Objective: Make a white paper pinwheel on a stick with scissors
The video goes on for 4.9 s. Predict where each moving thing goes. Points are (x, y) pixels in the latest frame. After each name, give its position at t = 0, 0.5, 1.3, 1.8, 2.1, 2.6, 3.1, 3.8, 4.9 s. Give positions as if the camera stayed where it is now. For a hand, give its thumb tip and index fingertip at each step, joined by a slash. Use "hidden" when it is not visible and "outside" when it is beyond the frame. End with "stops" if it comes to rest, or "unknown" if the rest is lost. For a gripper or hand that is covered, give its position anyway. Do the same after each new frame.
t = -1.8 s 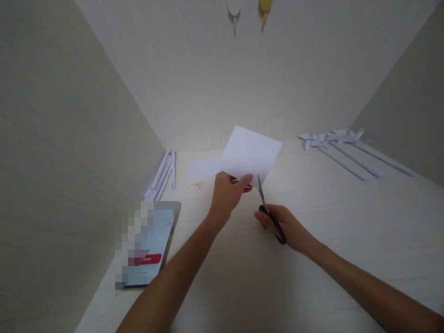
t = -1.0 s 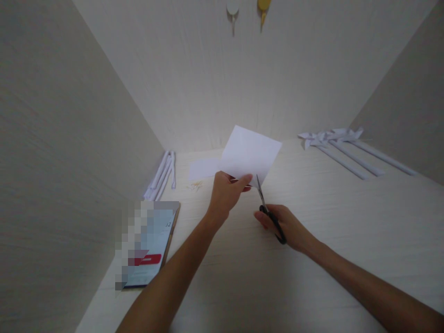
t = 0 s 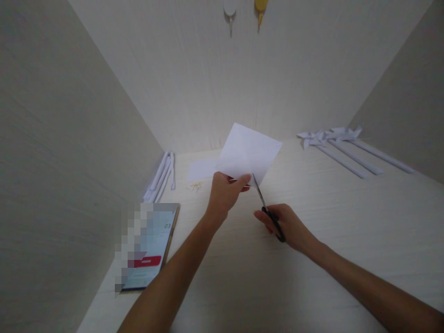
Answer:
white creased paper square: (248, 154) (247, 155) (243, 156) (250, 160) (253, 163) (252, 162) (251, 163) stops
left hand: (254, 175)/(250, 175) (254, 175)/(250, 174) (245, 167)/(238, 166) (250, 171)/(244, 172) (252, 174)/(246, 175) (251, 174)/(246, 175) (251, 175)/(246, 175) (252, 175)/(246, 176) (239, 167)/(241, 160)

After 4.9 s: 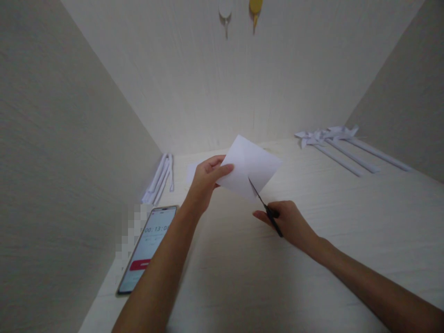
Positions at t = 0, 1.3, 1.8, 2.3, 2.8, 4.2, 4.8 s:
white creased paper square: (248, 166) (240, 155) stops
right hand: (252, 213)/(276, 224) (253, 209)/(268, 221) (252, 214)/(266, 226) stops

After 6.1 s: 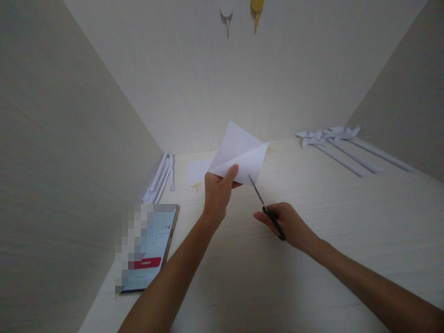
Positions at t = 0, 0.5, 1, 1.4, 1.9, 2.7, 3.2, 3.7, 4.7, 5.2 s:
white creased paper square: (239, 154) (238, 155) (243, 157) (250, 161) (249, 161) (246, 162) (246, 160) (248, 162) (221, 154) (231, 151)
left hand: (241, 165)/(238, 161) (241, 165)/(238, 161) (245, 168)/(242, 163) (249, 171)/(248, 168) (248, 171)/(247, 168) (247, 171)/(246, 167) (248, 172)/(246, 167) (249, 175)/(243, 168) (219, 158)/(216, 164) (230, 158)/(231, 183)

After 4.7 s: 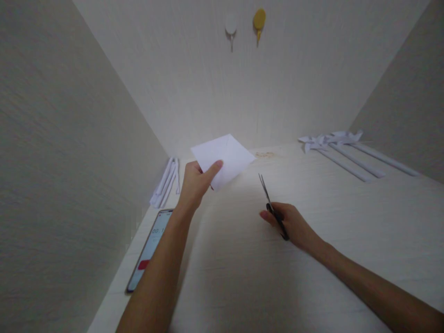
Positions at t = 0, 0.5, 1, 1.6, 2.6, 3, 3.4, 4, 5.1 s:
white creased paper square: (224, 159) (234, 157) (238, 160) (244, 162) (244, 163) (245, 163) (245, 163) (245, 162) (252, 163)
left hand: (223, 163)/(220, 168) (233, 163)/(233, 187) (245, 173)/(245, 178) (249, 175)/(249, 177) (250, 177)/(249, 177) (250, 177)/(249, 177) (249, 177)/(248, 176) (250, 177)/(247, 176) (253, 180)/(252, 184)
right hand: (257, 212)/(275, 222) (254, 220)/(270, 226) (254, 219)/(270, 227) (254, 219)/(269, 227) (253, 219)/(268, 227) (254, 219)/(268, 227) (253, 219)/(270, 229) (254, 219)/(276, 228) (255, 215)/(275, 227)

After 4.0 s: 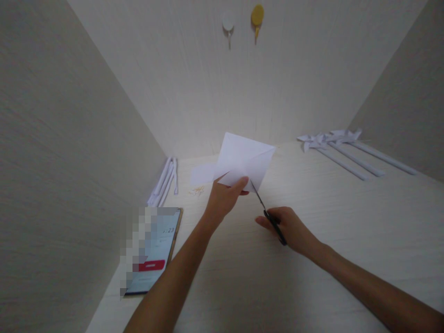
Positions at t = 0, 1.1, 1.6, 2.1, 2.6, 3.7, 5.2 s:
white creased paper square: (244, 162) (250, 163) (252, 165) (251, 165) (252, 167) (251, 167) (250, 215)
black-handled scissors: (265, 209) (266, 207) (267, 205) (267, 206) (268, 206) (267, 205) (288, 186)
left hand: (249, 177)/(246, 176) (252, 180)/(251, 184) (255, 183)/(255, 187) (254, 182)/(255, 187) (255, 184)/(256, 189) (254, 184)/(254, 187) (248, 217)/(246, 203)
right hand: (253, 219)/(275, 229) (254, 216)/(274, 227) (254, 214)/(272, 227) (254, 215)/(275, 229) (255, 213)/(276, 227) (255, 213)/(277, 226) (270, 197)/(275, 198)

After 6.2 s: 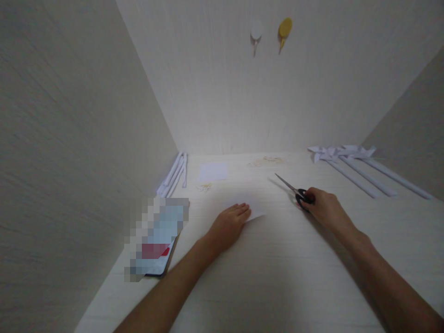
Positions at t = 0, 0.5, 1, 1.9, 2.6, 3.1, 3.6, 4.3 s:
white creased paper square: (251, 213) (252, 214) (252, 214) (250, 198) (251, 201) (251, 199) (263, 199) (255, 197)
black-handled scissors: (296, 191) (290, 193) (297, 185) (277, 193) (284, 191) (281, 194) (295, 192) (286, 196)
left hand: (246, 220)/(257, 212) (266, 235)/(256, 202) (253, 215)/(242, 193) (244, 216)/(237, 203) (246, 205)/(239, 202) (243, 201)/(235, 199) (249, 204)/(248, 202) (256, 207)/(251, 200)
right hand: (300, 201)/(304, 201) (296, 202)/(299, 201) (285, 193)/(287, 196) (270, 203)/(272, 206) (271, 200)/(272, 202) (261, 209)/(271, 206) (273, 198)/(281, 199) (264, 211)/(273, 205)

